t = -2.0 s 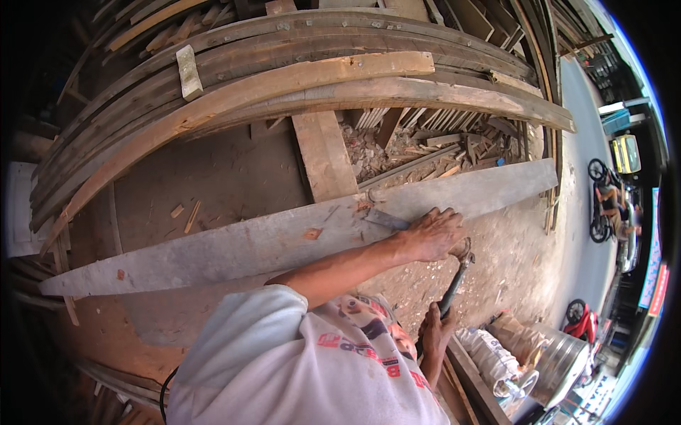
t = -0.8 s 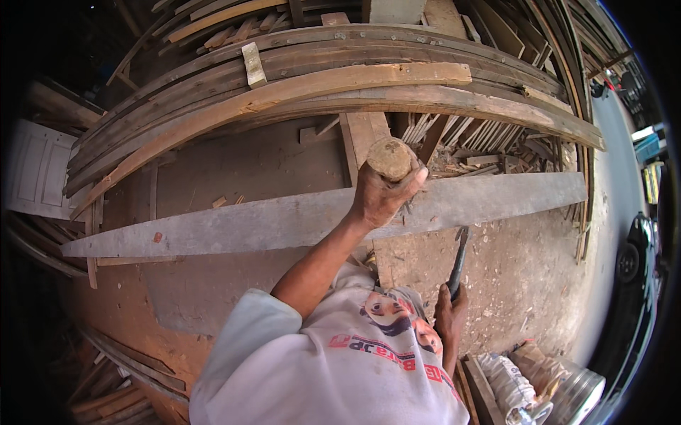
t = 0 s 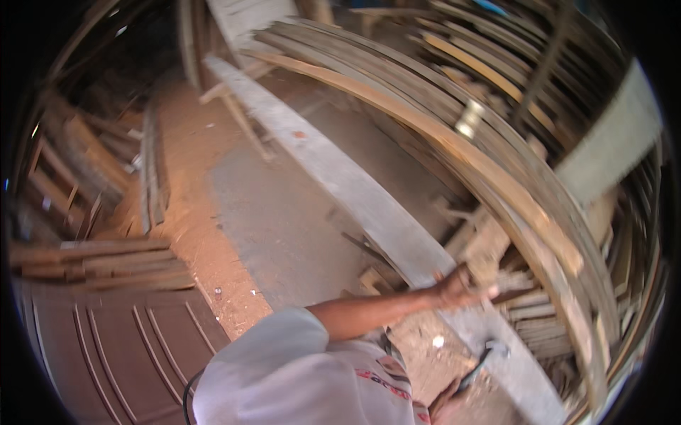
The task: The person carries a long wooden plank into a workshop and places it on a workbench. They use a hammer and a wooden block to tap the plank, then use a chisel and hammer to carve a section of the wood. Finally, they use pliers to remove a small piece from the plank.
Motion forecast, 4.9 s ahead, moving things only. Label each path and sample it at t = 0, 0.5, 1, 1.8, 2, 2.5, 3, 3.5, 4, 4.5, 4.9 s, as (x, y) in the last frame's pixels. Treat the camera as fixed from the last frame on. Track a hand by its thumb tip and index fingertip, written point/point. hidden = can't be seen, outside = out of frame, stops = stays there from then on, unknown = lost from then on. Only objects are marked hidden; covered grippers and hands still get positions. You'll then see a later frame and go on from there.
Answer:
wooden-handled chisel: (479, 272) (451, 265) (457, 281) (473, 290) (472, 298) (482, 293) (478, 295) (478, 296) (468, 300) (437, 314) (427, 314)
claw hammer: (473, 374) (470, 368) (468, 369) (478, 338) (579, 423) hidden hidden (567, 407) (522, 361) (478, 353) (495, 393)
left hand: (492, 292)/(494, 275) (468, 265)/(463, 257) (478, 297)/(472, 288) (482, 304)/(480, 292) (483, 321)/(482, 306) (486, 322)/(485, 305) (485, 320)/(482, 308) (485, 320)/(485, 306) (479, 324)/(481, 310) (458, 326)/(461, 315) (451, 323)/(448, 319)
right hand: (453, 377)/(468, 375) (455, 377)/(457, 381) (452, 375)/(451, 381) (470, 369)/(488, 363) outside/(554, 399) outside/(563, 409) outside/(563, 416) (534, 412)/(540, 400) (499, 374)/(509, 377) (467, 366)/(479, 368) (485, 393)/(481, 401)

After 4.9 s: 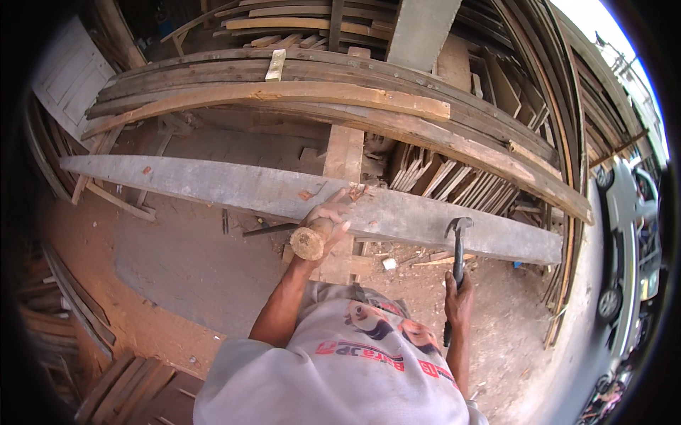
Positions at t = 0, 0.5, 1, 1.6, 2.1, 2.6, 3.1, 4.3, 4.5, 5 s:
wooden-handled chisel: (317, 232) (326, 218) (322, 230) (313, 235) (278, 193) (260, 178) (257, 176) (261, 163) (260, 166) (275, 133)
claw hammer: (459, 266) (438, 268) (439, 272) (443, 275) (422, 241) (440, 230) stops
left hand: (348, 225)/(339, 222) (309, 210)/(319, 211) (314, 251)/(305, 233) (300, 260)/(300, 245) (251, 207)/(256, 184) (231, 182)/(232, 169) (230, 176)/(233, 166) (238, 161)/(240, 151) (238, 165)/(239, 155) (251, 132)/(254, 124)
right hand: (449, 272)/(453, 281) (431, 274)/(434, 282) (433, 275)/(434, 284) (434, 275)/(438, 284) (425, 250)/(434, 238) (391, 217)/(393, 194) (355, 235)/(355, 225) (357, 209)/(361, 206) (347, 231)/(349, 223) (363, 214)/(367, 215)

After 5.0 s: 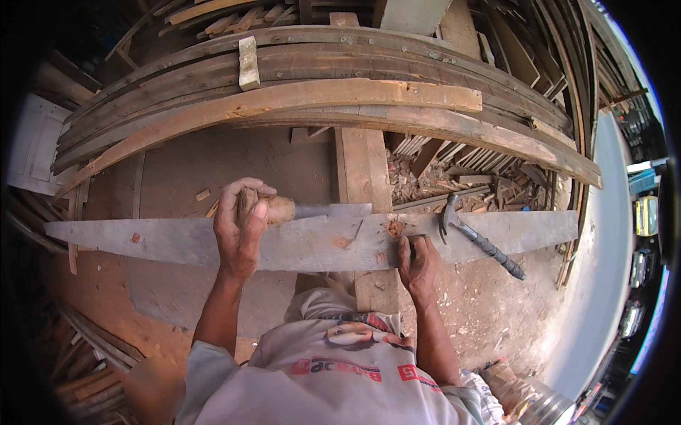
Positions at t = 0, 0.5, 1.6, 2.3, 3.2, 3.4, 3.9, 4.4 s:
wooden-handled chisel: (301, 210) (331, 31) (339, 46) stops
metal pincer pliers: hidden hidden hidden (228, 228) (228, 228) (232, 228) (238, 222) (285, 228)
left hand: (259, 203)/(256, 183) (316, 35)/(306, 39) (350, 338)/(354, 327) (239, 341)/(239, 329) (229, 230)/(221, 229) (232, 230)/(225, 230) (240, 215)/(236, 214) (272, 228)/(276, 218)
right hand: (404, 240)/(408, 241) (404, 239)/(407, 239) (405, 247)/(410, 248) (279, 371)/(288, 368) (245, 297)/(250, 296) (253, 298)/(259, 297) stops

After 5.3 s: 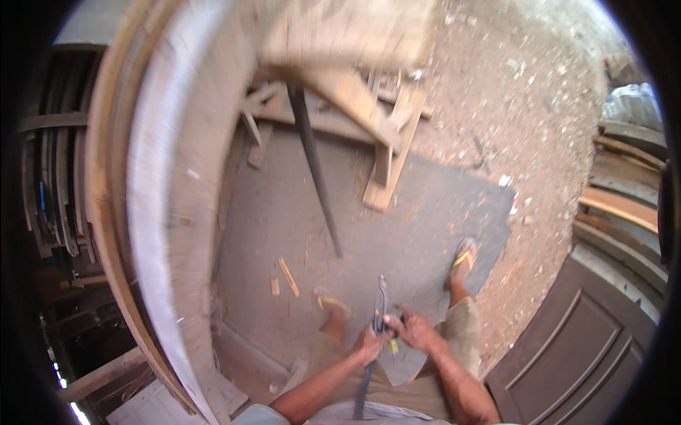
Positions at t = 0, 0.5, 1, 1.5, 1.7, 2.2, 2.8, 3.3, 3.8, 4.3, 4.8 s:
metal pincer pliers: (380, 306) (501, 305) (155, 147) (139, 171) stops
black and yellow screwdriver: (392, 340) (517, 360) (616, 190) hidden hidden outside outside outside hidden hidden hidden
left hand: (392, 329)/(387, 318) (480, 353)/(456, 317) (205, 214)/(169, 181) outside/(250, 23) outside outside/(303, 6) (266, 10)/(223, 12) outside unknown
right hand: (388, 319)/(401, 311) (500, 300)/(492, 299) (581, 105)/(574, 159) outside unknown

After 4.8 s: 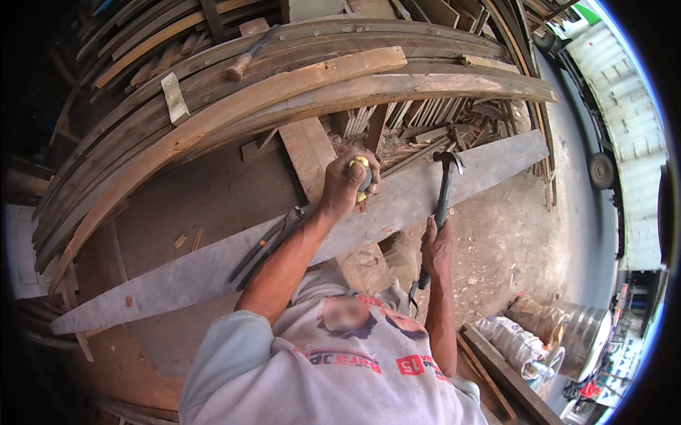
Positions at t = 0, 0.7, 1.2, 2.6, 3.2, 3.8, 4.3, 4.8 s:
claw hammer: (442, 205) (442, 208) (505, 230) (430, 243) (492, 279) (429, 246) (479, 262) (484, 269)
black and yellow screwdriver: (361, 175) (368, 192) (372, 197) (359, 181) (380, 217) (348, 172) (371, 191) (382, 203)
left hand: (364, 171)/(374, 170) (391, 204)/(383, 191) (392, 209)/(383, 200) (382, 194)/(374, 188) (392, 227)/(388, 214) (377, 186)/(367, 179) (390, 205)/(381, 194) (394, 216)/(390, 201)
right hand: (431, 220)/(431, 228) (431, 220)/(430, 229) (459, 249)/(465, 249) (419, 268)/(428, 272) (442, 287)/(452, 286) (416, 274)/(427, 279) (443, 285)/(457, 277) (450, 290)/(455, 290)

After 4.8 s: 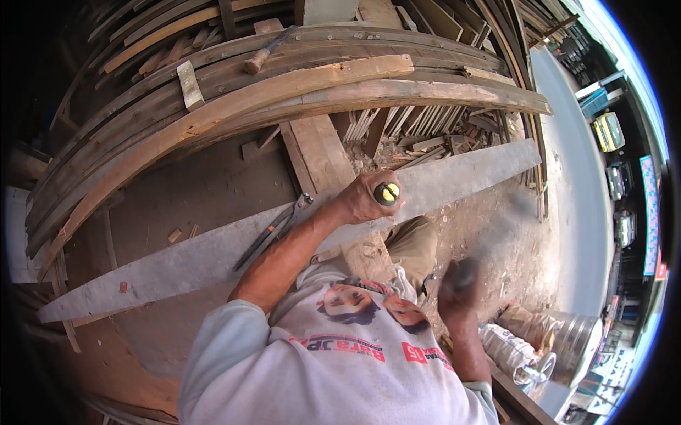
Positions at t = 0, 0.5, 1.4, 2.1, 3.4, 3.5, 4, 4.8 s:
claw hammer: (484, 250) (579, 339) (532, 287) (445, 217) (420, 227) (418, 224) stops
black and yellow screwdriver: (386, 194) (386, 189) (390, 193) (385, 182) (378, 194) (378, 194) (353, 183) (357, 170)
left hand: (397, 207)/(393, 192) (398, 202)/(391, 191) (400, 203)/(393, 190) (396, 204)/(392, 191) (366, 211)/(366, 165) (401, 201)/(403, 171) (379, 183)/(372, 179) (354, 129)/(354, 144)
right hand: (454, 270)/(458, 272) (588, 338)/(586, 310) (474, 262)/(478, 260) (428, 240)/(436, 247) (412, 235)/(414, 241) stops

